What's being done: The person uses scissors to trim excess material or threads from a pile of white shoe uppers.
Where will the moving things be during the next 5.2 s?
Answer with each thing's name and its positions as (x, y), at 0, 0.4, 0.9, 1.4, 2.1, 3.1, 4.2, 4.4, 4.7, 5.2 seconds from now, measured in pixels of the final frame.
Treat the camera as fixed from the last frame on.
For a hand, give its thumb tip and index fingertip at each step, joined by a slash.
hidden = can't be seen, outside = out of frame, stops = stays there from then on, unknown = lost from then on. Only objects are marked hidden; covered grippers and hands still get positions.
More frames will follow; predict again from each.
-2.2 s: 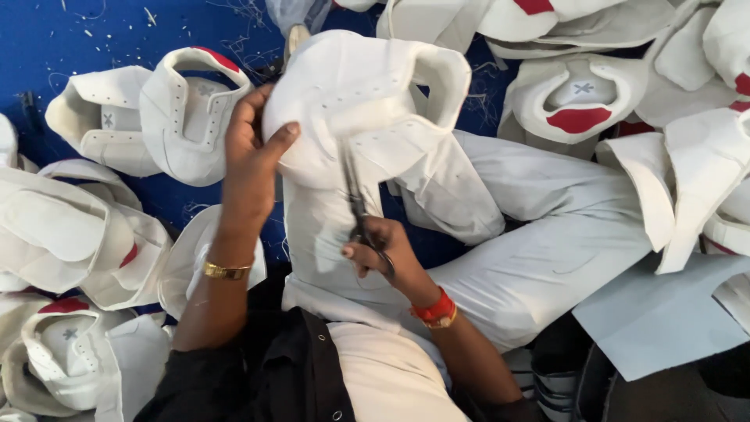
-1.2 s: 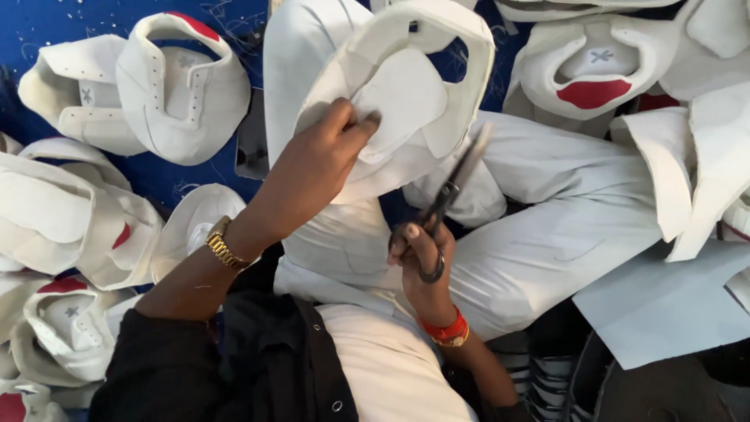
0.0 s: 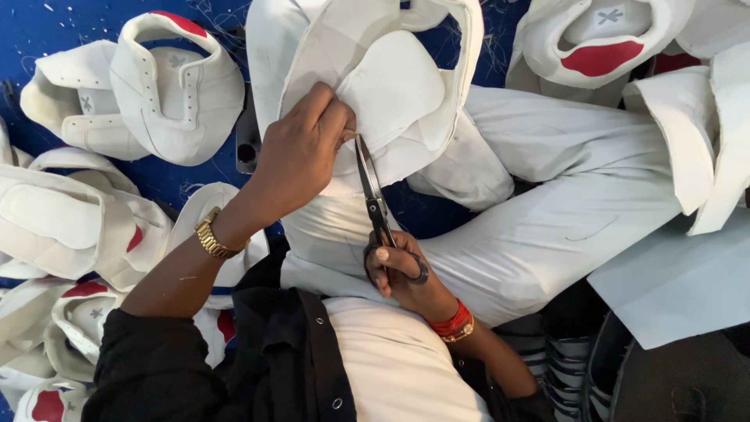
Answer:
black scissors: (376, 213) (368, 212) (360, 198) (358, 197) (566, 254) (649, 245) (638, 250) (640, 255) (647, 288) (663, 288)
white shoe upper: (384, 89) (384, 90) (387, 92) (385, 92) (470, 85) (517, 158) hidden hidden hidden hidden
white shoe upper with red heel tab: (677, 131) (677, 131) (677, 131) (677, 131) (677, 131) (677, 131) (677, 131) (677, 131) (670, 183) outside
white shoe upper with red heel tab: (731, 129) (731, 129) (731, 129) (731, 129) (731, 129) (731, 129) (731, 129) (731, 129) (731, 129) outside
left hand: (347, 130)/(341, 129) (327, 121)/(328, 115) (330, 124)/(328, 120) (289, 106)/(294, 109) (417, 112)/(404, 110) (503, 164)/(541, 195) (515, 159)/(471, 77) (538, 107)/(541, 17) (639, 165)/(706, 148) (737, 112)/outside
right hand: (378, 251)/(386, 265) (371, 250)/(376, 266) (362, 237)/(371, 253) (349, 240)/(360, 251) (488, 257)/(503, 223) (547, 232)/(568, 209) (568, 236)/(584, 228) (574, 240)/(601, 231) (595, 249)/(628, 253) (605, 245)/(633, 254)

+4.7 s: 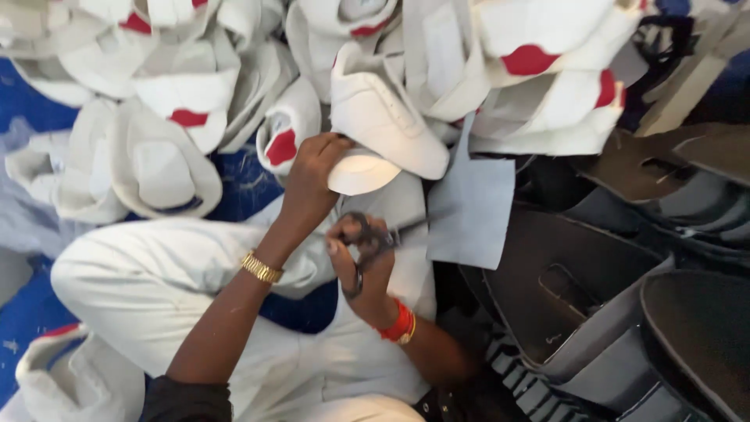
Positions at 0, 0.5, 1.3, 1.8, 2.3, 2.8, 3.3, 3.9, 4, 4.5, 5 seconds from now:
black scissors: (389, 238) (397, 230) (373, 140) (416, 36) (368, 156) (322, 270) (257, 243) (179, 166) (162, 172) (208, 358) (212, 349)
white shoe upper with red heel tab: (361, 168) (270, 140) (150, 231) (72, 215) (88, 322) (97, 385) (117, 401) (87, 349) (109, 347) (73, 381) (80, 360)
white shoe upper with red heel tab: (384, 108) (318, 95) (225, 144) (212, 123) (178, 257) (157, 344) (157, 347) (85, 278) (103, 276) (55, 319) (55, 319)
white shoe upper with red heel tab: (551, 35) (551, 35) (551, 35) (519, 36) (527, 107) (281, 214) (256, 235) stops
white shoe upper with red heel tab: (445, 53) (445, 53) (445, 53) (352, 82) (293, 148) (281, 361) outside stops
white shoe upper: hidden hidden hidden hidden hidden (255, 314) (236, 334) (217, 234) (198, 256) (78, 353) (78, 353)
left hand: (341, 172)/(348, 140) (234, 152)/(246, 115) (121, 228)/(100, 205) (8, 236)/(8, 220) unknown
right hand: (331, 246)/(348, 231) (336, 238)/(353, 229) (381, 165)/(404, 131) (427, 34)/(431, 29) (336, 111)/(357, 73) (288, 318)/(293, 290) (231, 278)/(237, 248) (221, 202)/(203, 169) (201, 218)/(189, 189) (231, 406)/(249, 384) (240, 391)/(252, 382)

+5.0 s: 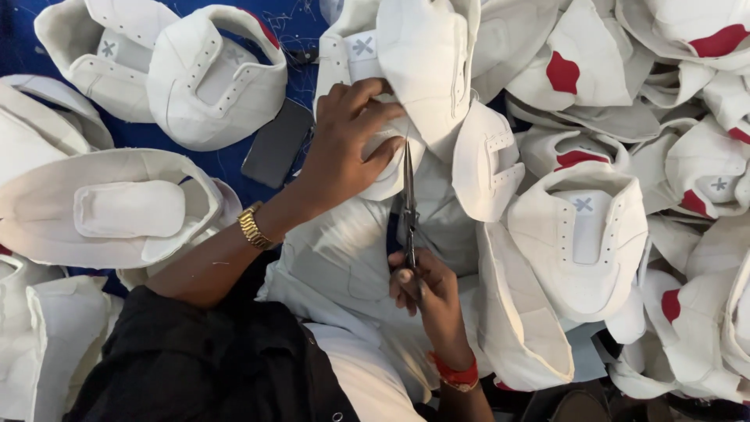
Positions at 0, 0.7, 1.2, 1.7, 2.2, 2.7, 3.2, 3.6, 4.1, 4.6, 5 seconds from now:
black scissors: (409, 213) (434, 197) (444, 198) (447, 202) (453, 184) (448, 183) (433, 177) (423, 171) (463, 168) (500, 171) (494, 212)
white shoe upper with red heel tab: (363, 100) (377, 106) (380, 107) (378, 109) (381, 111) (382, 105) (380, 104) (383, 103) (378, 96) (478, 105) (417, 114)
white shoe upper with red heel tab: (524, 311) (553, 316) (575, 321) (592, 313) (605, 286) (588, 229) (593, 240) stops
left hand: (398, 145)/(398, 117) (392, 112)/(389, 115) (416, 122)/(406, 123) (414, 123)/(404, 123) (414, 123)/(405, 122) (361, 137)/(359, 115) (360, 141)/(350, 138) (355, 147)/(347, 144) (361, 133)/(313, 78) (400, 193)/(449, 175) (375, 204)/(396, 200)
right hand: (406, 269)/(394, 263) (436, 247)/(460, 245) (451, 254)/(475, 247) (459, 250)/(483, 245) (475, 232)/(498, 226) (469, 226)/(496, 222) (465, 216)/(485, 204) (468, 212)/(482, 208) (451, 213)/(477, 208) (471, 206)/(489, 218) (473, 251)/(487, 253)

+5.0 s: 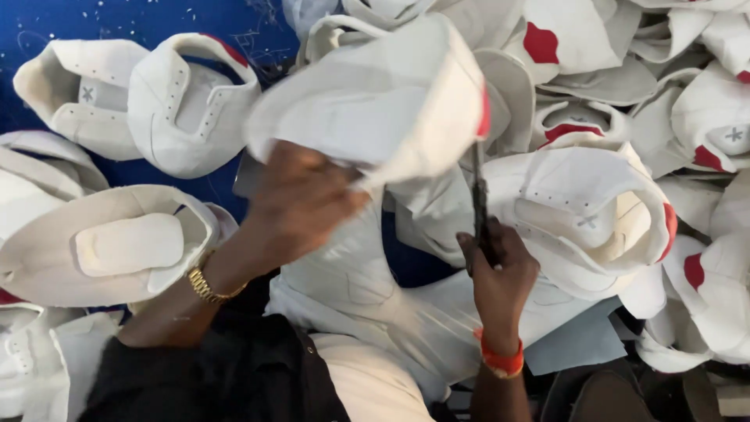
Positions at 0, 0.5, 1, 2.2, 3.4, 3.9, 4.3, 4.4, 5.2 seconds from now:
black scissors: (479, 193) (514, 235) (442, 199) (455, 195) (433, 175) (434, 177) (433, 182) (432, 181) (468, 200)
white shoe upper with red heel tab: (369, 105) (385, 152) (389, 146) (396, 148) (403, 147) (403, 149) stops
left hand: (343, 201)/(361, 194) (371, 175)/(368, 144) (372, 136)/(354, 136) (401, 125)/(389, 116) (410, 117)/(400, 109) (410, 119)/(398, 110) (409, 119)/(396, 110) (408, 118)/(396, 109) (378, 62)/(380, 64)
right hand: (463, 236)/(478, 236) (506, 271)/(536, 264) (474, 244)/(490, 225) (481, 241)/(504, 232) (467, 221)/(485, 214) (466, 223)/(485, 216) (464, 229)/(484, 225) (463, 229)/(486, 226) (485, 242)/(501, 233)

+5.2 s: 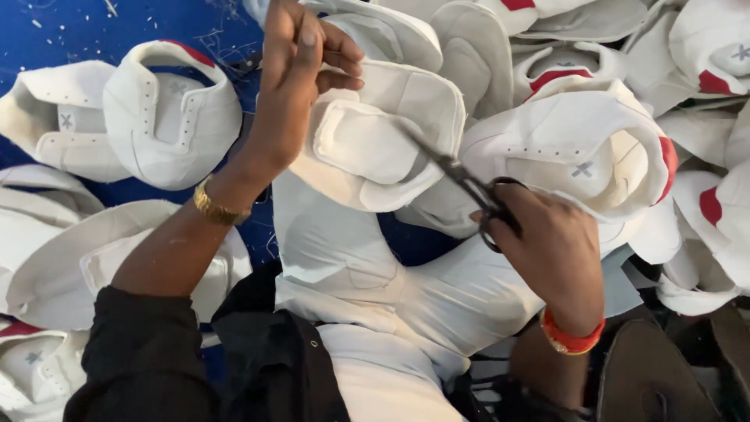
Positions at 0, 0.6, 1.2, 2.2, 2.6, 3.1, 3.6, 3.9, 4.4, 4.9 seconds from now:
black scissors: (457, 171) (458, 173) (467, 215) (438, 230) (470, 217) (462, 205) (480, 209) (448, 230) (444, 223) (440, 220)
white shoe upper with red heel tab: (369, 135) (368, 134) (387, 115) (393, 130) (377, 123) (370, 136) (371, 135) (368, 134) (365, 148) (364, 146)
left hand: (321, 38)/(327, 40) (460, 138)/(472, 130) (408, 70)/(421, 116) (391, 66)/(396, 117) (459, 168)/(456, 135) (425, 203)/(425, 170) (420, 201)/(419, 171) (413, 201)/(414, 177) (394, 223)/(401, 196) (396, 213)/(401, 184)
right hand: (481, 215)/(498, 203) (454, 208)/(445, 205) (456, 260)/(448, 243) (449, 286)/(418, 286) (444, 260)/(449, 253) (448, 244)/(486, 237) (449, 245)/(469, 234) (438, 266)/(472, 249) (452, 249)/(478, 243) (444, 248)/(466, 244)

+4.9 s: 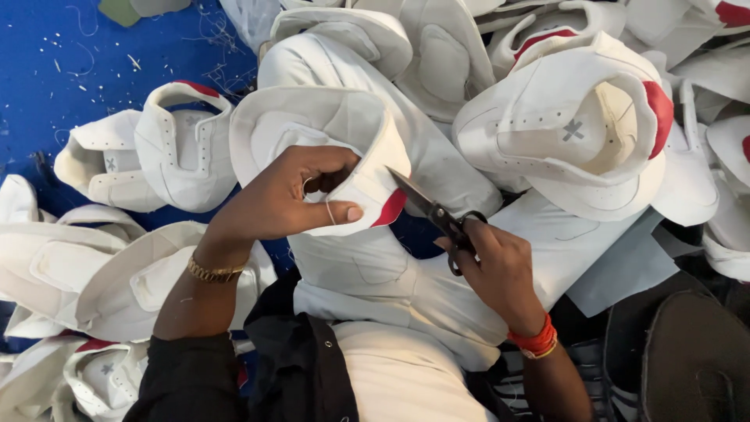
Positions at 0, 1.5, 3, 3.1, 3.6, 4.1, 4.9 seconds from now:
black scissors: (438, 213) (645, 156) (522, 209) (448, 157) (704, 148) (653, 168) (652, 160)
white shoe upper with red heel tab: (321, 155) (488, 71) outside outside (521, 33) (528, 90) outside
left hand: (360, 213)/(370, 185) (401, 91)/(450, 88) (333, 35)/(351, 5) (339, 46)/(358, 9) (428, 29)/(476, 6) (487, 118)/(536, 79) (382, 66)/outside
right hand: (447, 241)/(468, 235) (527, 185)/(567, 151) (491, 218)/(489, 192) (472, 213)/(470, 190) (586, 192)/(596, 162) (529, 184)/(566, 155) (563, 176)/(576, 162)

